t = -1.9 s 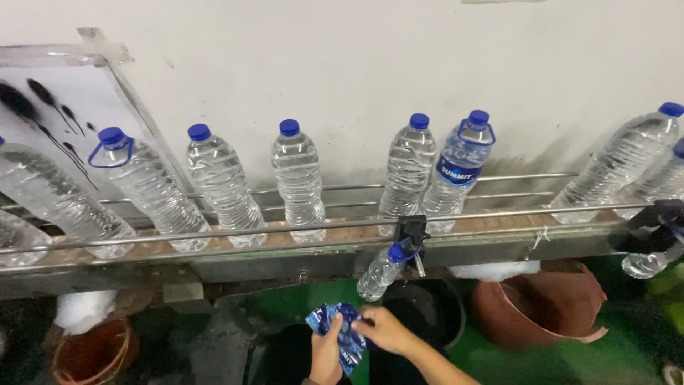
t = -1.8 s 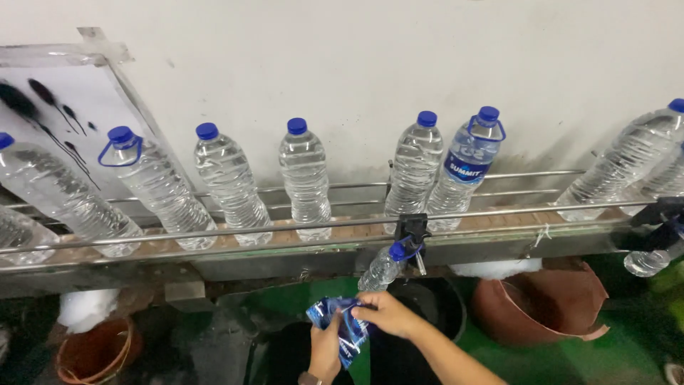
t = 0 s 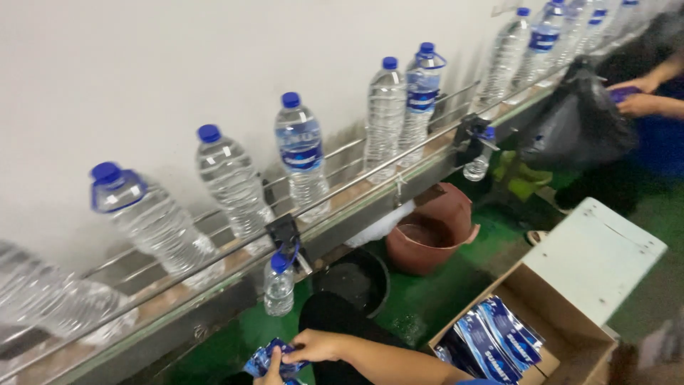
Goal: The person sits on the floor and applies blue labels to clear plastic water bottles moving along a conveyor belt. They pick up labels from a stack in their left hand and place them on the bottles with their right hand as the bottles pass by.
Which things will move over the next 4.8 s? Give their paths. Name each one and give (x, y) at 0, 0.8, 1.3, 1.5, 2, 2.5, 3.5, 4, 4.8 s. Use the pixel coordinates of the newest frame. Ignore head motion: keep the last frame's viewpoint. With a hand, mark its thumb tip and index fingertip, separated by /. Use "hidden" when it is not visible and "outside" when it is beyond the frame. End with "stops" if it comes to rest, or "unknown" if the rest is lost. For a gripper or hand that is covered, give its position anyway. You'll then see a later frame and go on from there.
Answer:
stack of blue labels: (267, 361) (283, 363) (274, 354) (251, 341) (248, 358) (272, 371) outside outside (213, 383)
blue sleeve label: (282, 351) (139, 192) (230, 169) (209, 172) (209, 172) (209, 172) (209, 172) (209, 172) hidden
blue sleeve label: hidden hidden hidden hidden (99, 152) (149, 189) (267, 161) stops
blue sleeve label: hidden hidden hidden hidden hidden hidden (58, 218) (52, 223) (369, 87)
left hand: (278, 346)/(278, 356) (288, 353)/(287, 354) (275, 340)/(272, 342) (253, 319)/(250, 321) (245, 342)/(240, 332) (276, 357)/(269, 363) (239, 384)/(241, 376) outside (209, 361)/(211, 356)
right hand: (280, 359)/(290, 361) (208, 191)/(191, 140) (267, 180)/(310, 116) (269, 222)/(292, 178) (129, 180)/(144, 177) (164, 215)/(168, 123) (140, 232)/(153, 227) (133, 184)/(164, 122) (224, 357)/(235, 351)

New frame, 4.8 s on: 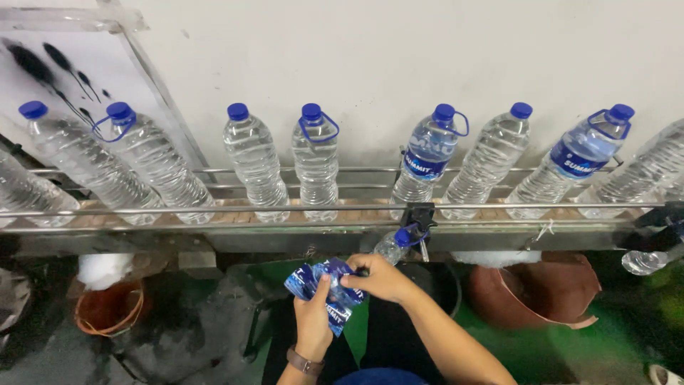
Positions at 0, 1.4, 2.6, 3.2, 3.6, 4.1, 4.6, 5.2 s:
stack of blue labels: (321, 292) (349, 311) (340, 314) (334, 314) (332, 319) (337, 318) (343, 319) (351, 330)
blue sleeve label: (344, 278) (439, 148) (628, 154) (628, 154) (628, 154) (628, 154) (628, 154) hidden
blue sleeve label: hidden hidden (398, 133) (480, 154) stops
blue sleeve label: hidden hidden hidden hidden (362, 183) (349, 134) (405, 155) (505, 148)
left hand: (326, 276)/(326, 273) (355, 298)/(346, 290) (350, 307)/(337, 301) (338, 297)/(331, 295) (337, 297)/(338, 303) (344, 308)/(337, 303) (348, 305)/(342, 302) (365, 322)/(365, 313)
right hand: (340, 280)/(349, 281) (414, 172)/(470, 121) (373, 154)/(404, 88) (357, 255)/(369, 225) (337, 194)/(345, 202) (335, 143)/(351, 82) (378, 178)/(429, 130) (411, 140)/(410, 148)

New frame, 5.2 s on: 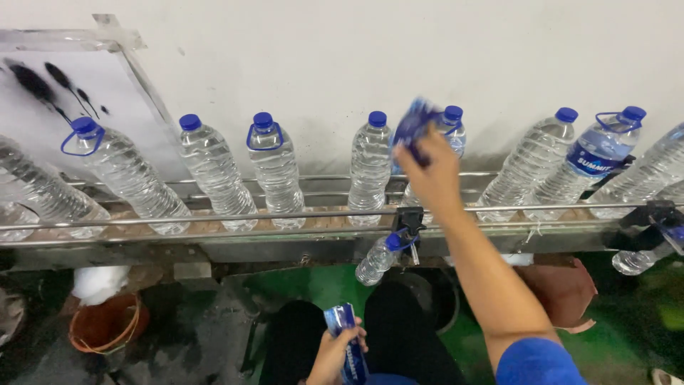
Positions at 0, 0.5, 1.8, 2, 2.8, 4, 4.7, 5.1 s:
stack of blue labels: (346, 337) (339, 327) (339, 328) (337, 330) (339, 334) (348, 305) (350, 313) (354, 316)
blue sleeve label: (415, 128) (418, 138) (533, 152) (533, 152) (533, 152) (533, 152) hidden hidden
blue sleeve label: hidden hidden (381, 113) (399, 127) (464, 141) (662, 147) stops
blue sleeve label: hidden hidden hidden hidden hidden (412, 168) (436, 147) (465, 152)
left hand: (360, 328)/(361, 319) (352, 322)/(344, 319) (352, 322)/(339, 315) (345, 322)/(337, 319) (347, 324)/(339, 322) (355, 288)/(357, 284) (359, 303)/(350, 299) (364, 307)/(352, 299)
right hand: (398, 146)/(397, 154) (403, 151)/(458, 114) (367, 134)/(374, 117) (378, 145)/(397, 109) (437, 149)/(515, 117) (395, 188)/(403, 194) (416, 161)/(464, 125) (446, 170)/(497, 130)

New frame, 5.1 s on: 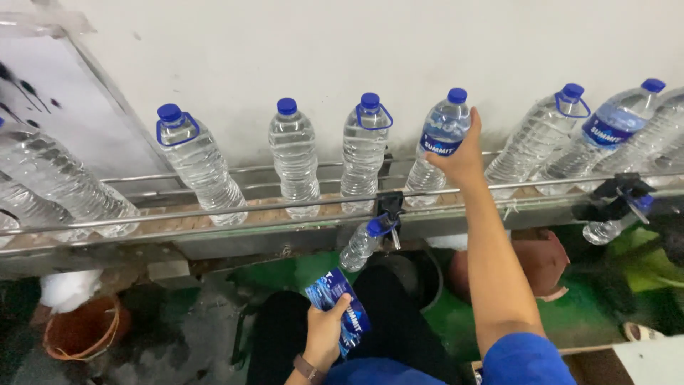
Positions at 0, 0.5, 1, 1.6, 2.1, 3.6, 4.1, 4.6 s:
stack of blue labels: (338, 305) (339, 306) (335, 308) (340, 308) (313, 301) (315, 319) (320, 324) (318, 307)
blue sleeve label: (444, 134) (493, 132) (556, 122) (556, 122) (556, 122) hidden hidden hidden
blue sleeve label: hidden hidden (388, 200) (432, 129) (600, 132) (600, 132) (600, 132) hidden
blue sleeve label: hidden hidden hidden hidden (327, 283) (570, 135) stops
blue sleeve label: hidden hidden hidden hidden hidden hidden (313, 87) (335, 144)
left hand: (347, 296)/(336, 288) (344, 292)/(338, 288) (340, 286)/(343, 286) (349, 299)/(341, 294) (319, 283)/(315, 276) (320, 304)/(315, 300) (324, 308)/(322, 299) (326, 297)/(320, 290)
right hand: (425, 153)/(475, 109) (462, 152)/(536, 116) (382, 223)/(377, 220) (408, 146)/(465, 108) (328, 287)/(326, 286) (327, 256)/(338, 227) (315, 114)/(319, 111) (330, 155)/(380, 113)

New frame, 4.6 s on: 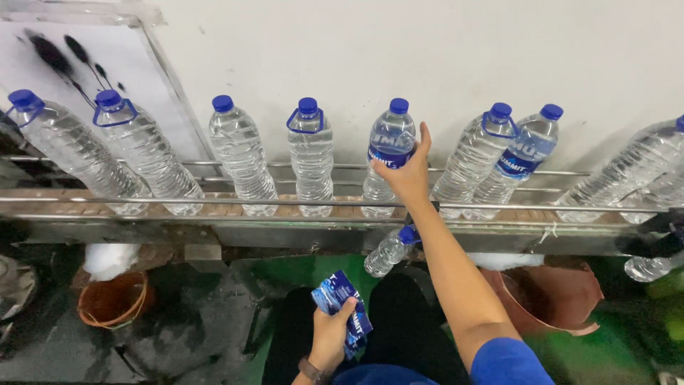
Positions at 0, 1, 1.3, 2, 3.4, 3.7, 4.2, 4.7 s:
stack of blue labels: (343, 307) (365, 303) (359, 308) (341, 292) (348, 301) (347, 307) (365, 329) (360, 323)
blue sleeve label: (391, 147) outside outside outside outside outside outside hidden
blue sleeve label: hidden (406, 121) (439, 129) (626, 150) stops
blue sleeve label: hidden hidden hidden (373, 269) (472, 143) stops
blue sleeve label: hidden hidden hidden hidden hidden (376, 280) (453, 125) (496, 142)
left hand: (352, 298)/(346, 290) (375, 293)/(366, 286) (365, 297)/(357, 293) (344, 274)/(344, 268) (356, 285)/(345, 281) (359, 287)/(360, 290) (371, 315)/(377, 308) (368, 312)/(359, 306)
right hand: (372, 160)/(424, 124) (382, 144)/(386, 108) (413, 152)/(460, 96) (361, 278)/(367, 281) (389, 222)/(419, 191) (384, 297)/(370, 292) (431, 144)/(441, 110) (474, 151)/(543, 123)

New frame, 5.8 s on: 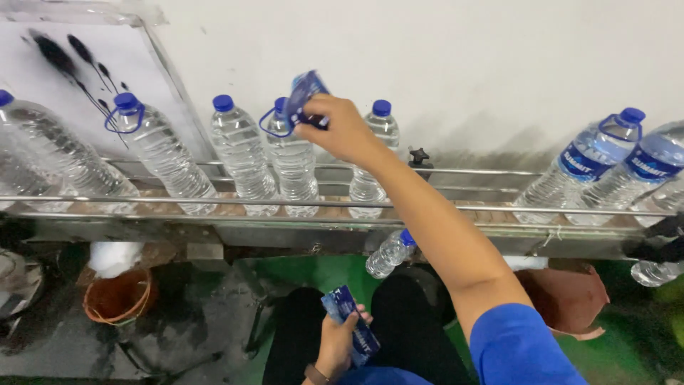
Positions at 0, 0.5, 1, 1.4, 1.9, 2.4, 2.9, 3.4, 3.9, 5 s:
stack of blue labels: (351, 321) (337, 320) (337, 315) (310, 296) (347, 321) (338, 322) (316, 290) (292, 302) hidden hidden
blue sleeve label: (307, 98) (313, 117) (378, 150) (532, 160) (532, 160) (532, 160) (532, 160) (532, 160) (532, 160) hidden
blue sleeve label: hidden hidden hidden (320, 268) (319, 119) (404, 121) (426, 137) (469, 110) (403, 219) (351, 119)
clear water bottle with blue handle: (166, 155) (166, 155) (166, 155) (166, 155) (166, 155) (166, 155) (405, 171) (477, 153) (400, 271) hidden
left hand: (355, 310)/(356, 302) (341, 310)/(335, 306) (346, 305)/(341, 301) (316, 275)/(317, 279) (353, 311)/(353, 307) (339, 311)/(345, 301) (339, 292)/(332, 280) (316, 303)/(307, 291) (393, 305)/(357, 252) unknown
right hand: (295, 127)/(292, 121) (320, 138)/(350, 80) (362, 172)/(409, 130) (327, 273)/(318, 272) (308, 135)/(313, 118) (382, 129)/(390, 106) (382, 165)/(427, 137) (414, 136)/(468, 114) (376, 300)/(409, 226) (337, 145)/(341, 105)

